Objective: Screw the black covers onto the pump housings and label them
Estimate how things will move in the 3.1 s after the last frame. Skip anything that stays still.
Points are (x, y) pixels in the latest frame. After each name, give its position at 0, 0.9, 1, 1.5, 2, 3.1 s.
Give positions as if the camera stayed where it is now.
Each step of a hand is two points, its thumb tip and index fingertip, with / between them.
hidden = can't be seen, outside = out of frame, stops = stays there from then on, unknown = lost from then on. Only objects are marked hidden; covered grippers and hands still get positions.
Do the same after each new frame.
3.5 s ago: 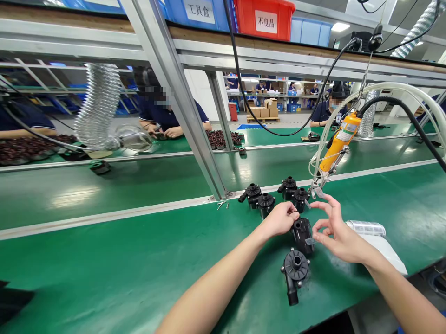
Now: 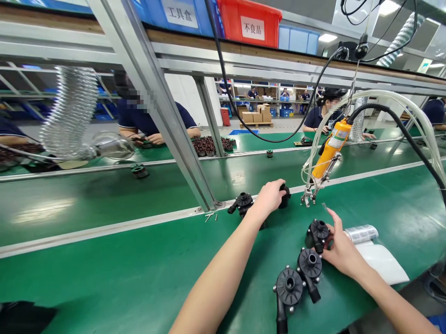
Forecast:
black pump housing with cover: (318, 236) (314, 257) (314, 257) (314, 257) (314, 257) hidden
black pump housing with cover: (283, 196) (295, 223) (295, 222) (295, 223) (296, 223) (312, 224)
roll of white labels: (361, 235) (361, 235) (361, 235) (361, 235) (361, 235) (371, 234)
left hand: (284, 190)/(287, 182) (295, 205)/(290, 211) (294, 206)/(290, 211) (296, 206)/(291, 211) (296, 206)/(293, 210) (372, 250)/(378, 237)
right hand: (318, 247)/(327, 209) (301, 224)/(304, 230) (301, 224)/(303, 230) (300, 225)/(303, 229) (306, 219)/(309, 227) (380, 236)/(375, 232)

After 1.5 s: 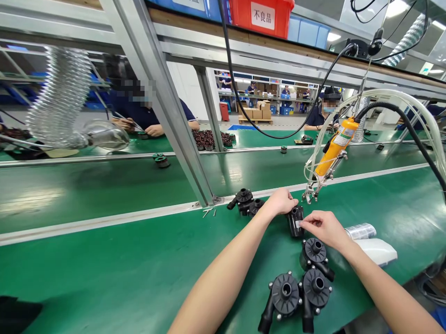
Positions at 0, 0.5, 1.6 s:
black pump housing with cover: (295, 221) (296, 221) (313, 222)
left hand: (296, 204)/(292, 208) (297, 204)/(294, 207) (372, 249)/(378, 237)
right hand: (300, 223)/(303, 227) (307, 217)/(309, 225) (380, 235)/(374, 232)

